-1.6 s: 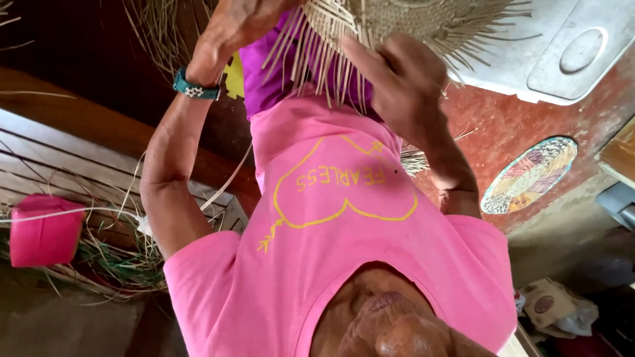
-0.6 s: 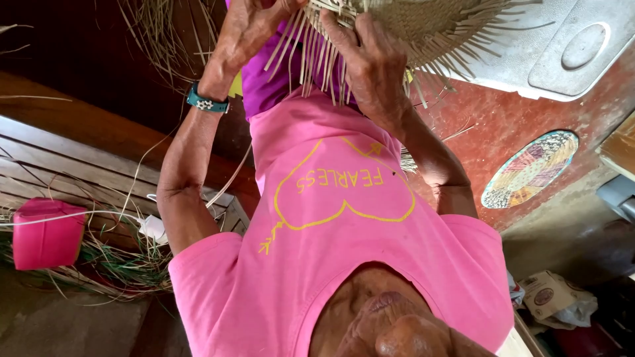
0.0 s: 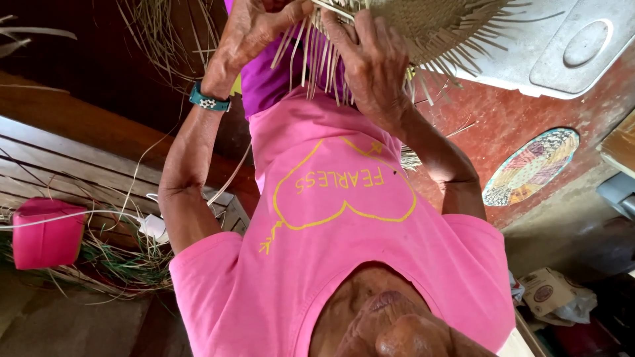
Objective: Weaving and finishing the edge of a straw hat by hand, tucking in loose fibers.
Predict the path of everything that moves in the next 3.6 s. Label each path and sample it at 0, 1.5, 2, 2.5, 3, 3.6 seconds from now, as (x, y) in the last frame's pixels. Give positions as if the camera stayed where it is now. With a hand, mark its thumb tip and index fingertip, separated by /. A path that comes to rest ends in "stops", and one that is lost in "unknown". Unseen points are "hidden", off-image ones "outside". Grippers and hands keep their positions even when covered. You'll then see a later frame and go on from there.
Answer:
left hand: (312, 5)/(289, 15) (306, 18)/(307, 20) (312, 17)/(301, 24) (307, 14)/(295, 29) (296, 9)/(293, 6) (293, 6)/(294, 6)
right hand: (356, 27)/(326, 9) (359, 25)/(333, 12) (357, 30)/(330, 13) (354, 23)/(334, 17) (346, 18)/(341, 16) (345, 14)/(342, 12)

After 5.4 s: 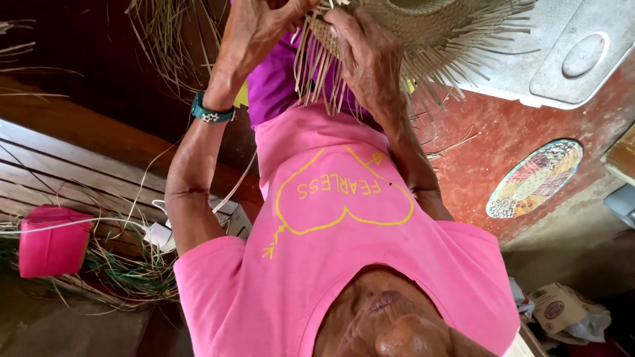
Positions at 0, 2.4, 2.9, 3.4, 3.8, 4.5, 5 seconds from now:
right hand: (343, 29)/(329, 18) (358, 36)/(324, 16) (357, 33)/(327, 13) (358, 32)/(333, 20) (363, 32)/(341, 24) (354, 32)/(340, 29) (360, 25)/(347, 16)

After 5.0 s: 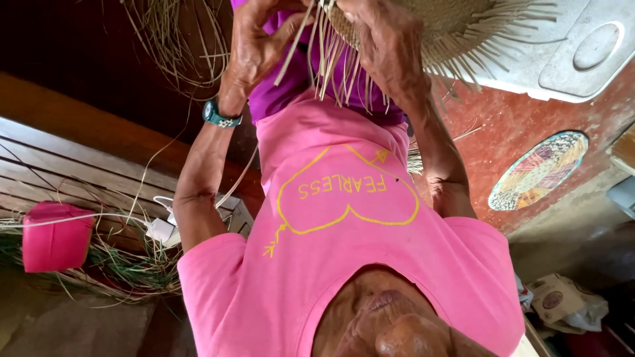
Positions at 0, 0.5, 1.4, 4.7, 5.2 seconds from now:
left hand: (308, 16)/(303, 3) (300, 25)/(300, 17) outside/(301, 0) outside outside/(286, 6)
right hand: (362, 17)/(348, 8) (354, 16)/(341, 8) (350, 10)/(338, 4) (366, 17)/(331, 5) (364, 18)/(331, 2)

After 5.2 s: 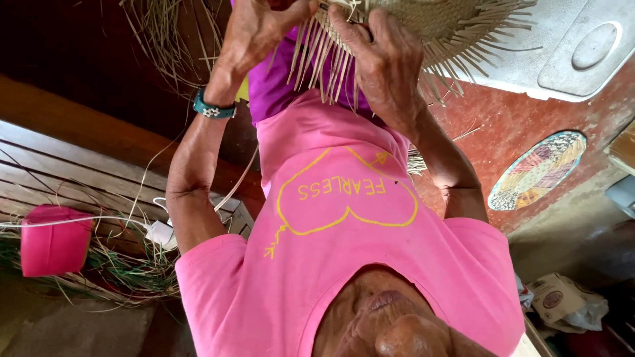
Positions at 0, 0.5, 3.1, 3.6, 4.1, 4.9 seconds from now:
left hand: outside/(286, 11) (314, 2)/(282, 15) (293, 5)/(295, 6) unknown
right hand: (364, 22)/(331, 6) (355, 19)/(326, 4) (354, 22)/(332, 9) (338, 13)/(331, 4) (342, 12)/(331, 4) (343, 15)/(331, 6)

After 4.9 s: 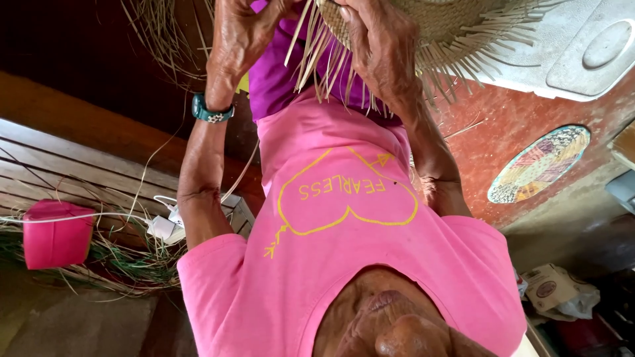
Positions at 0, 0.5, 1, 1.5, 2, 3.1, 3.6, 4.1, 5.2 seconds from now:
woven straw hat: (427, 28) (436, 19) (457, 5) (475, 11) (459, 12) (443, 17) (423, 25) (436, 28) (442, 22)
left hand: outside/(295, 1) outside outside outside outside outside/(305, 8) (273, 0)/outside outside/(257, 15) outside/(290, 10)
right hand: (349, 9)/outside (353, 5)/outside (367, 13)/outside (365, 10)/outside (358, 32)/outside (407, 53)/(380, 23) (445, 68)/(436, 56) (375, 29)/(344, 1) (373, 24)/(347, 5)

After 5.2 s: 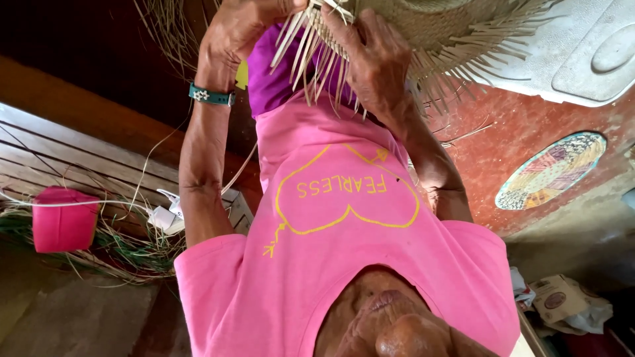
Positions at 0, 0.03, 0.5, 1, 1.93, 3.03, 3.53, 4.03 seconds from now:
left hand: (305, 1)/(275, 12) (305, 2)/(276, 10) (296, 8)/(292, 15) (283, 1)/outside outside/(288, 10) (259, 11)/(263, 33) unknown
right hand: (355, 27)/(326, 8) (356, 27)/(327, 8) (360, 42)/(323, 5) (363, 26)/(317, 1) (355, 14)/(322, 6) (341, 12)/(323, 5) (344, 15)/(328, 5) (346, 15)/(327, 6)

